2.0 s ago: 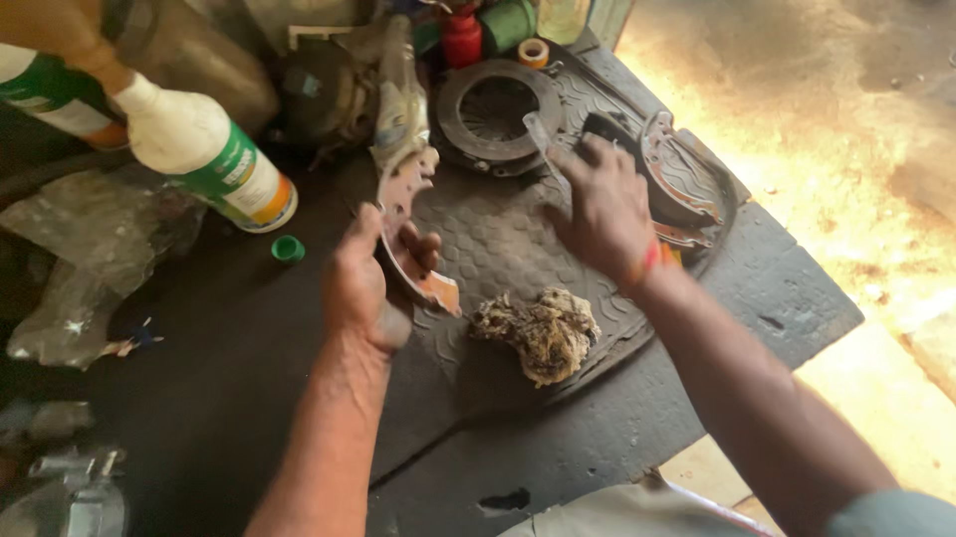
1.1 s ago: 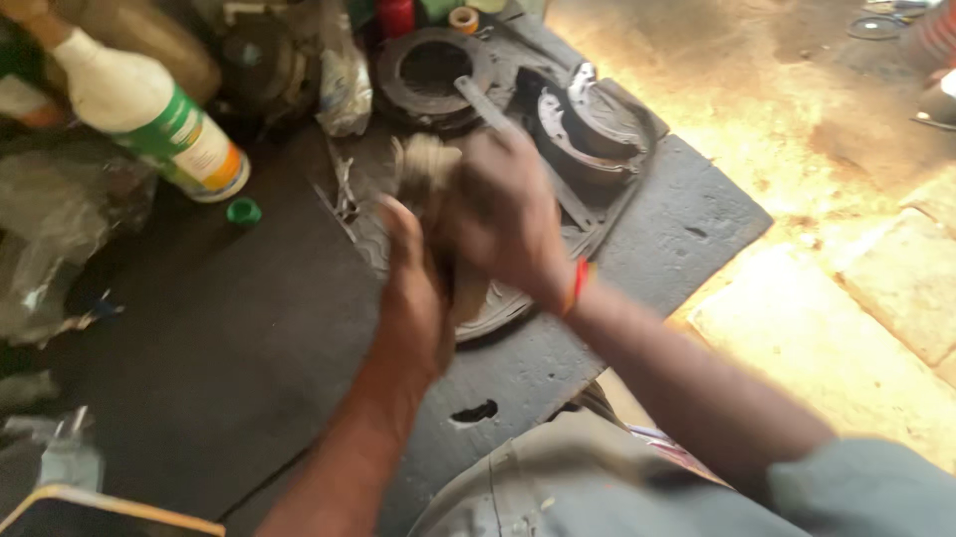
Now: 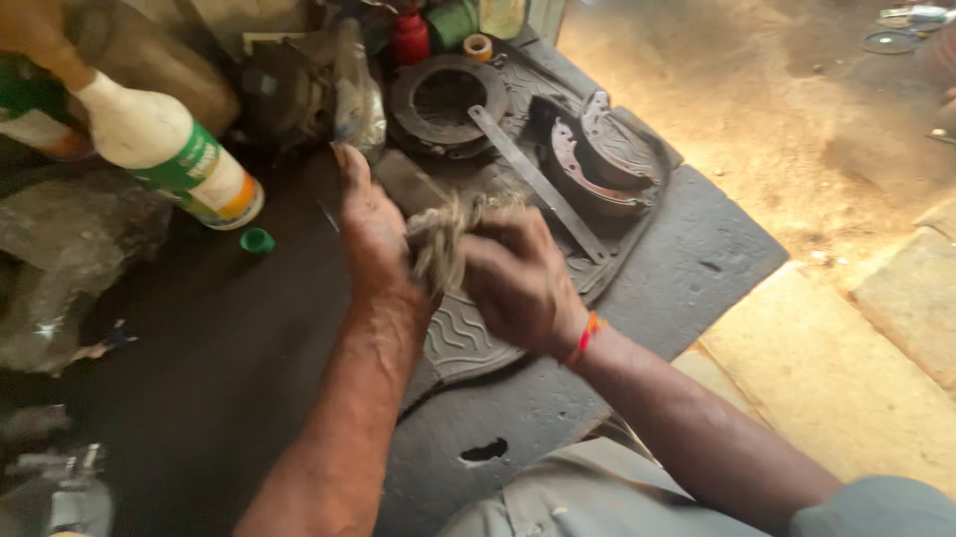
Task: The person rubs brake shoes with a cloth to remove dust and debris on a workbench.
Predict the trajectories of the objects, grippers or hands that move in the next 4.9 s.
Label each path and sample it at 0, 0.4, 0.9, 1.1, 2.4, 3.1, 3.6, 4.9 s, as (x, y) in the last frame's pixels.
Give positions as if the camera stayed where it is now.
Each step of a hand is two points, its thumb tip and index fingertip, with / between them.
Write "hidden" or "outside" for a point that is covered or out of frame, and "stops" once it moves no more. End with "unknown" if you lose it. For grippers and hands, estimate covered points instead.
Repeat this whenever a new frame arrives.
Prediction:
dirty cloth rag: (448, 239) (417, 250) (451, 227) (569, 198) (557, 148) (468, 204) (518, 260) (528, 157)
curved rusty brake shoe: (415, 194) (401, 183) (404, 190) (415, 209) (447, 264) (436, 230) (449, 236) (438, 255)
left hand: (338, 131)/(406, 108) (304, 154)/(398, 138) (327, 150)/(402, 145) (317, 154)/(420, 149) (429, 213)/(466, 220) (439, 234)/(431, 216) (363, 226)/(367, 215) (406, 225)/(457, 227)
right hand: (487, 267)/(471, 238) (461, 280)/(448, 255) (479, 256)/(477, 236) (565, 187)/(563, 165) (562, 149)/(555, 108) (482, 252)/(462, 191) (514, 292)/(523, 252) (537, 176)/(529, 151)

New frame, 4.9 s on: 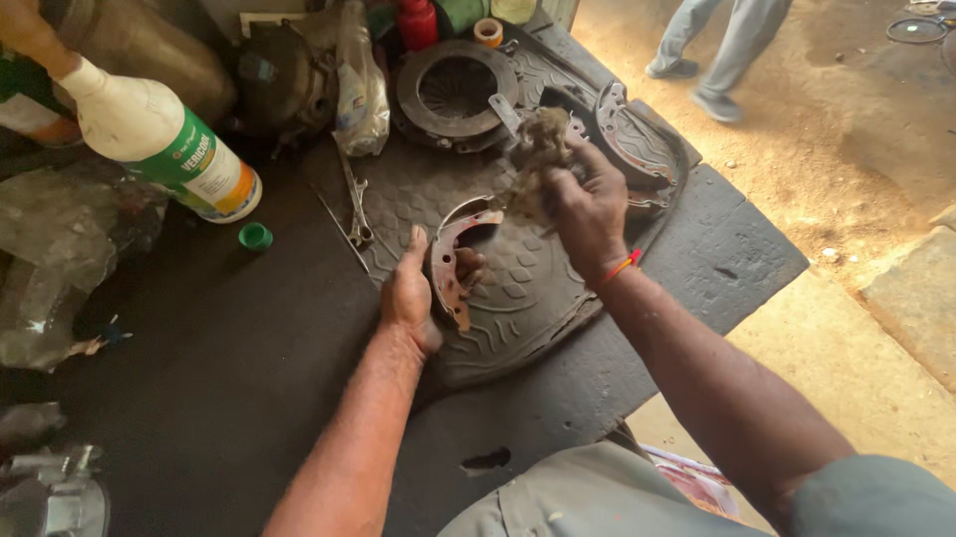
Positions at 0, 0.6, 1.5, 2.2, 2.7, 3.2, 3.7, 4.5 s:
dirty cloth rag: (541, 157) (459, 227) (517, 268) (509, 206) (507, 198) (522, 203) (515, 236) (510, 204)
curved rusty brake shoe: (447, 257) (450, 285) (448, 265) (439, 260) (439, 257) (450, 248) (477, 240) (471, 240)
left hand: (415, 225)/(467, 228) (422, 219)/(468, 230) (441, 231)/(455, 237) (416, 232)/(448, 231) (422, 233)/(450, 238) (448, 237)/(458, 234) (493, 255)/(479, 234) (504, 260)/(502, 237)
right hand: (551, 178)/(543, 152) (485, 249)/(465, 219) (544, 271)/(525, 278) (517, 240)/(504, 215) (521, 204)/(518, 197) (532, 205)/(528, 182) (534, 248)/(528, 235) (545, 239)/(534, 188)

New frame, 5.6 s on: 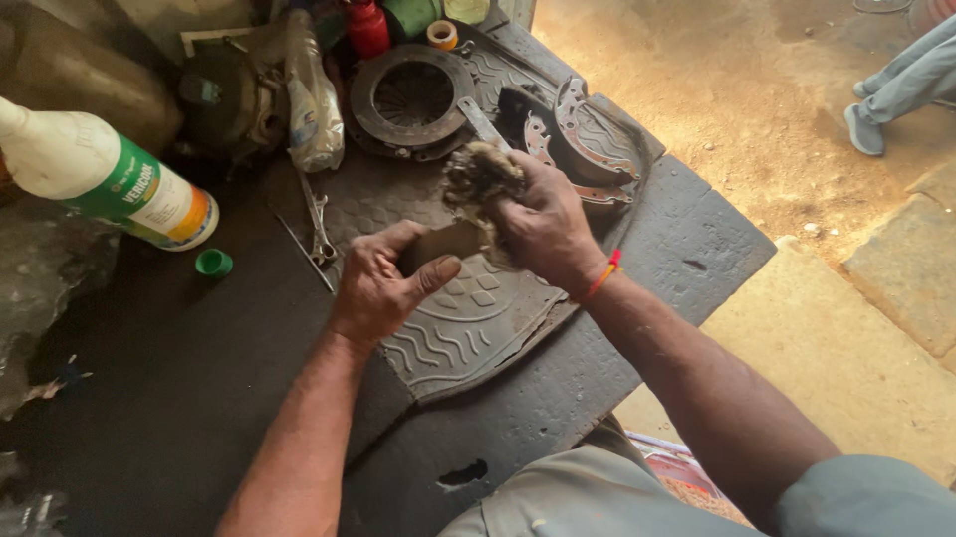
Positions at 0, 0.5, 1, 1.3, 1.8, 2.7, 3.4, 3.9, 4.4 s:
dirty cloth rag: (481, 182) (523, 225) (458, 294) (458, 200) (406, 293) (370, 225) (411, 194) (520, 176) (391, 247)
curved rusty brake shoe: (444, 243) (446, 278) (390, 248) (399, 253) (391, 238) (429, 307) (411, 260) (423, 245) hidden
left hand: (455, 264)/(440, 248) (379, 291)/(391, 282) (388, 231)/(373, 210) (377, 229)/(392, 215) (366, 223)/(399, 226) (416, 266)/(411, 247) (427, 253)/(368, 202) (382, 245)/(419, 214) (425, 268)/(363, 198)
right hand: (485, 196)/(464, 172) (516, 232)/(514, 210) (482, 306)/(460, 275) (470, 209)/(462, 178) (443, 316)/(429, 311) (404, 253)/(375, 232) (438, 216)/(405, 197) (530, 184)/(508, 159) (417, 276)/(391, 241)

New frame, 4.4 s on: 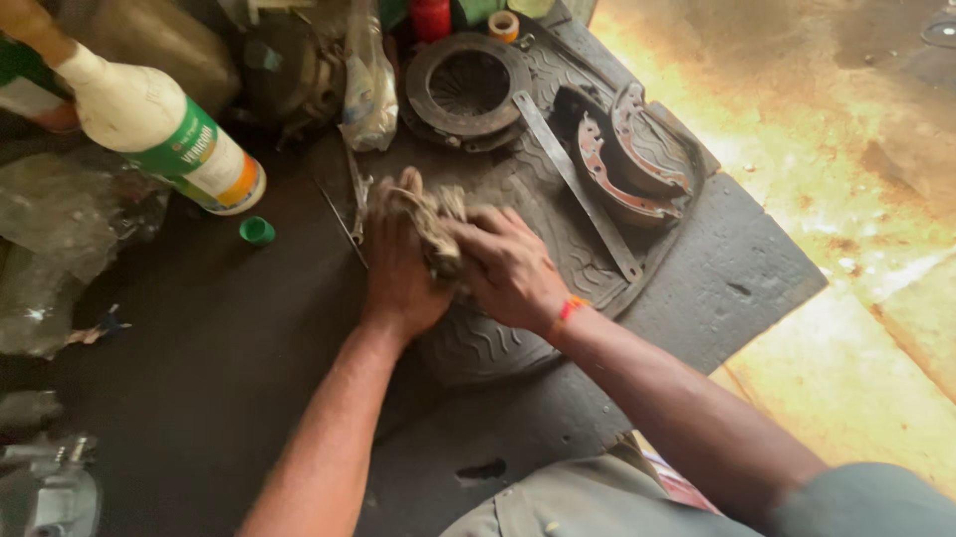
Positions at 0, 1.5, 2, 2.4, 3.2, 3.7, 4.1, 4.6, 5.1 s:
dirty cloth rag: (438, 231) (612, 239) (802, 237) (699, 215) (701, 206) (705, 199) (707, 203) (766, 132) (752, 77)
curved rusty brake shoe: hidden (383, 270) (391, 246) (435, 257) stops
curved rusty brake shoe: (605, 183) (605, 183) (605, 183) (605, 183) (492, 192) (393, 175) stops
curved rusty brake shoe: (633, 146) (633, 146) (633, 146) (633, 146) (633, 146) (631, 119) (488, 194) (430, 232) (430, 232)
flat metal hacksaw blade: (578, 186) (578, 186) (578, 186) (578, 186) (578, 186) (578, 186) (578, 186) (569, 217) (322, 184)
left hand: (464, 256)/(415, 179) (360, 239)/(328, 196) (370, 222)/(359, 174) (555, 153)/(576, 131) (443, 232)/(449, 191) (644, 157)/(660, 158) (496, 229)/(508, 227) (545, 201)/(566, 214) (266, 214)/(282, 160)
right hand: (460, 264)/(439, 226) (623, 258)/(605, 255) (828, 254)/(802, 242) (714, 239)/(712, 214) (716, 233)/(710, 208) (724, 228)/(719, 199) (729, 232)/(723, 204) (751, 175)/(745, 152) (731, 63)/(730, 79)

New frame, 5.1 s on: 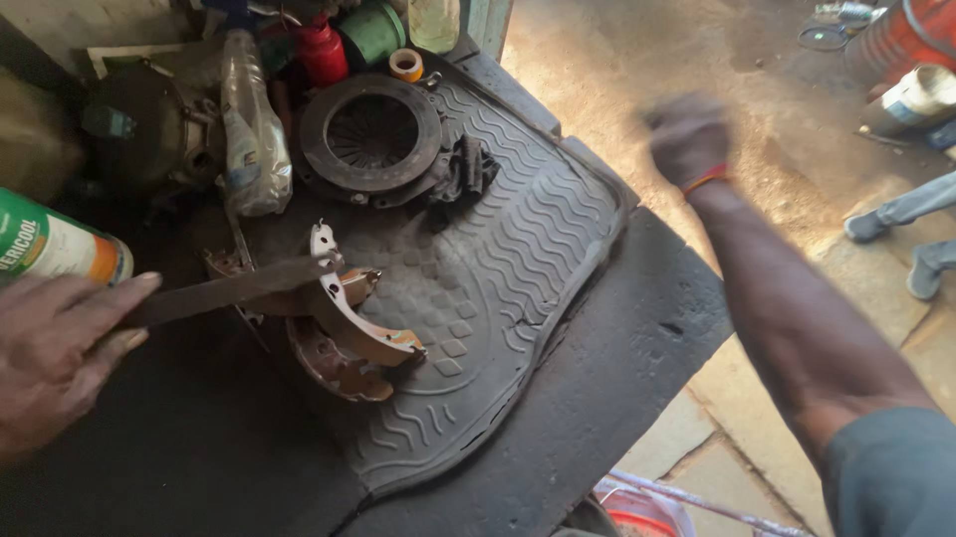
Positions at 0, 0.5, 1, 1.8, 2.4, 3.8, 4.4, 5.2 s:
dirty cloth rag: (662, 116) (649, 83) (645, 182) (281, 239) (361, 394) (327, 291) (381, 240) (487, 319)
curved rusty brake shoe: (284, 298) (284, 298) (284, 298) (284, 298) (284, 298) (284, 298) (284, 298) (278, 318)
curved rusty brake shoe: (348, 313) (348, 313) (352, 306) (367, 326) (289, 315) (336, 367) (336, 364) (430, 268)
flat metal hacksaw blade: (209, 295) (71, 355) (51, 429) stops
left hand: (144, 340)/(157, 274) (69, 405)/outside (338, 295)/(293, 282) (293, 265)/(328, 259) (232, 243)/(268, 226) (290, 309)/(329, 289) (340, 423)/(322, 368) (319, 288)/(283, 258)
right hand: (640, 104)/(641, 119) (597, 108)/(595, 94) (631, 193)/(622, 178) (319, 290)/(307, 235) (389, 362)/(362, 359) (367, 310)/(331, 296) (387, 230)/(372, 241) (481, 356)/(482, 319)

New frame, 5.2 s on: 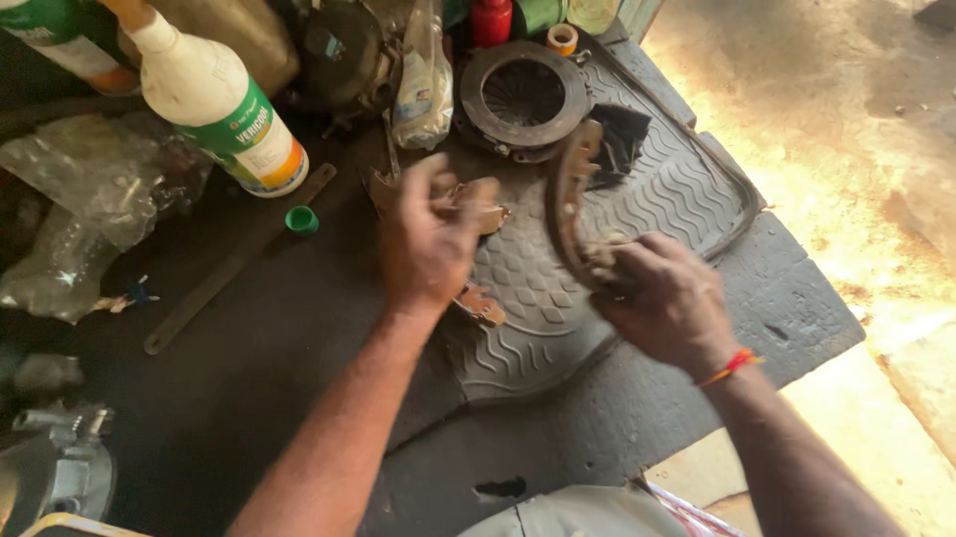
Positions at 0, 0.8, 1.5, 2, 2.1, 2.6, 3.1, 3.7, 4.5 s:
dirty cloth rag: (609, 265) (461, 204) (559, 147) (504, 271) (511, 199) (487, 212) (633, 198) (711, 266) (696, 267)
curved rusty brake shoe: (441, 213) (456, 229) (471, 244) (425, 186) (433, 176) (476, 234) (442, 169) (558, 212) (602, 217)
curved rusty brake shoe: (568, 209) (610, 247) stops
left hand: (483, 195)/(449, 167) (496, 264)/(486, 235) (459, 212)/(475, 210) (406, 168)/(422, 170) (417, 156)/(436, 157) (444, 198)/(475, 204) (434, 198)/(441, 199) (572, 223)/(540, 207) (613, 222)/(584, 212)
right hand: (594, 298)/(605, 264) (500, 233)/(485, 207) (549, 158)/(547, 132) (515, 297)/(490, 280) (515, 242)/(492, 216) (511, 275)/(482, 252) (638, 204)/(635, 193) (734, 270)/(728, 245) (718, 266)/(713, 246)

